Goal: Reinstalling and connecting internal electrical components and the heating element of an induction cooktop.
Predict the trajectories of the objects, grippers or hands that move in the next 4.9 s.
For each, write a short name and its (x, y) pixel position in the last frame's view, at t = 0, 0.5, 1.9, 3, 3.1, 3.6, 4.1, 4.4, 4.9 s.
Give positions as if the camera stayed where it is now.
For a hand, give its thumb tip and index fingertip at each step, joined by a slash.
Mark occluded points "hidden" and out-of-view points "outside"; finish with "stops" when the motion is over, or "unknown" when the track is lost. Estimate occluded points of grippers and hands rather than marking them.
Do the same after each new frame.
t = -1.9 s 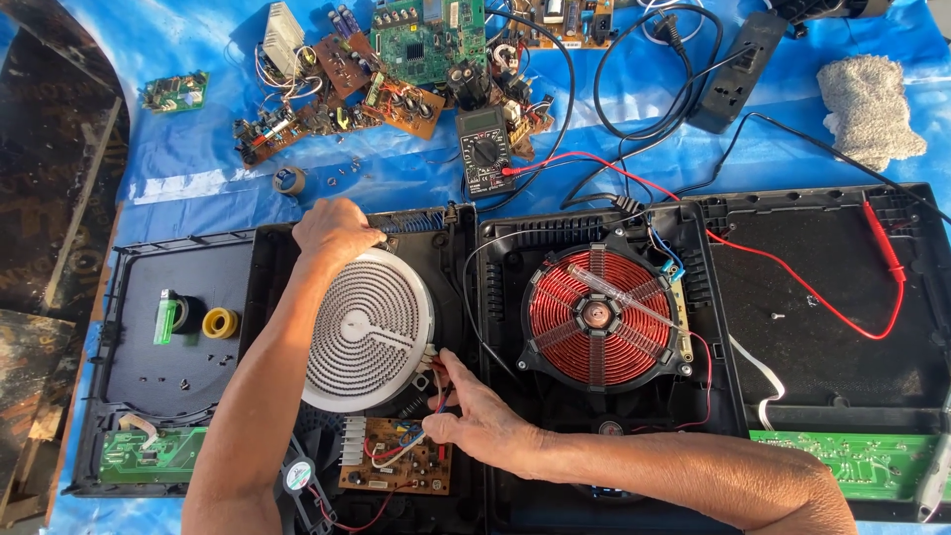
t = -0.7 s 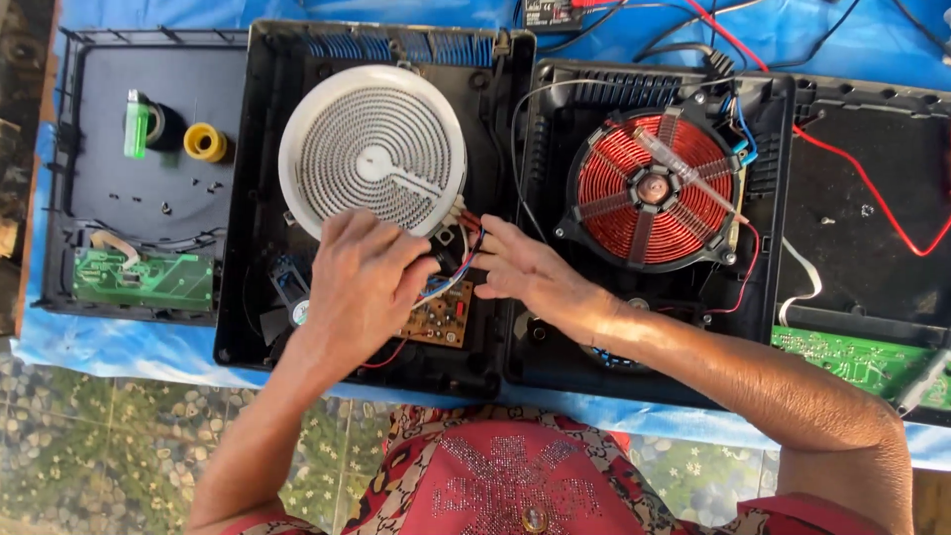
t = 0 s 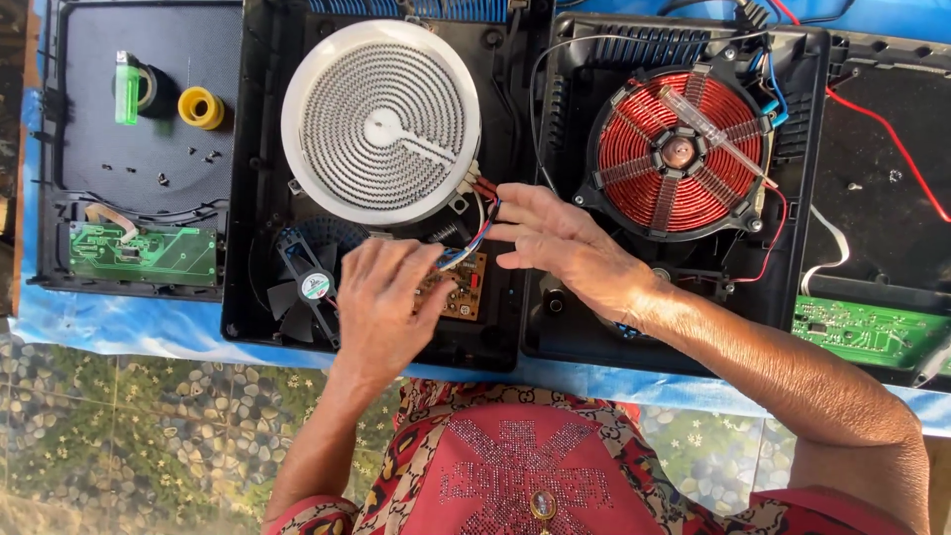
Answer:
round white heating element: (380, 123) (379, 125) (371, 121) (362, 115) stops
red, blue and white wire bundle: (478, 238) (472, 236) (455, 215) stops
left hand: (450, 275)/(438, 247) (424, 256)/(428, 244) (447, 228)/(463, 240) (443, 232)/(458, 243) stops
right hand: (516, 242)/(495, 189) (506, 230)/(484, 179) (483, 220)/(461, 225) (457, 206)/(458, 195) (458, 198)/(455, 189) (455, 202)/(448, 198) (454, 218)/(470, 216) (456, 231)/(463, 222) (451, 232)/(457, 217)

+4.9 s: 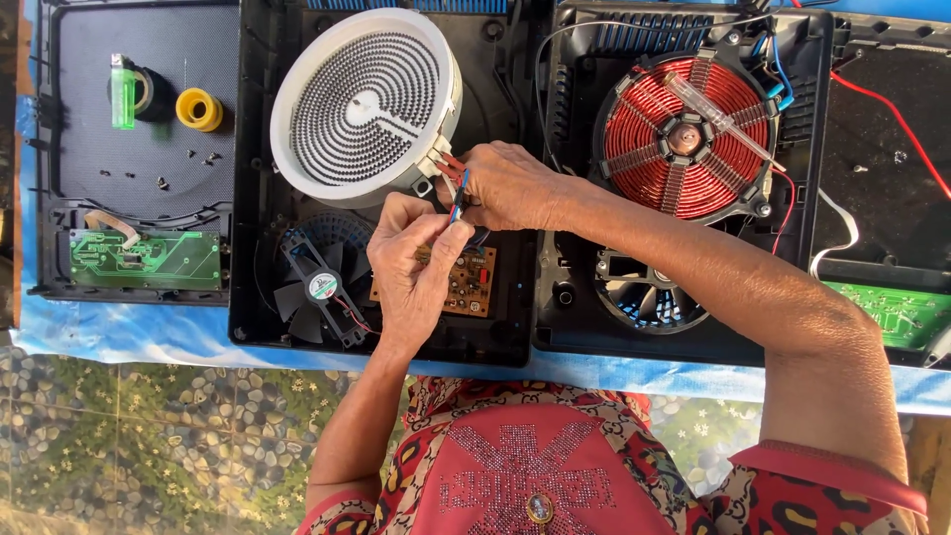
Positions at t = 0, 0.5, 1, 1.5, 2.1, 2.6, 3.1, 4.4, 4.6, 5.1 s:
red, blue and white wire bundle: (459, 199) (461, 197) (460, 198) (460, 198) (461, 201) (468, 213) (482, 223) (487, 227) stops
brown circuit board with heatsink: (458, 281) (458, 281) (458, 281) (458, 281) (458, 281) (458, 281) (458, 281) (437, 280) stops
left hand: (453, 220)/(469, 227) (454, 219)/(468, 230) (455, 220)/(466, 231) (453, 221)/(465, 232) (457, 220)/(467, 232) (469, 229)/(472, 238) (478, 246)/(473, 249) (493, 276)/(484, 234) (491, 288)/(483, 244) (490, 290)/(480, 245)
right hand: (460, 221)/(466, 206) (461, 207)/(466, 208) (467, 214)/(471, 211) (470, 215)/(482, 216) (471, 216)/(488, 212) (485, 207)/(495, 201) (492, 204)/(510, 186) (503, 201)/(489, 211) stops

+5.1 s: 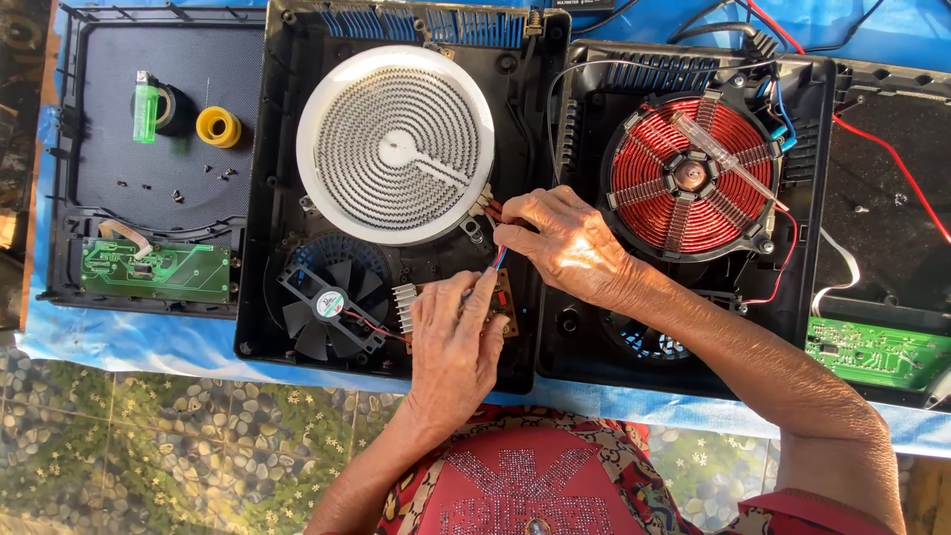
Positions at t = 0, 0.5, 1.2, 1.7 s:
left hand: (501, 315)/(494, 271) (494, 314)/(493, 275) (497, 291)/(479, 252) (486, 304)/(471, 258)

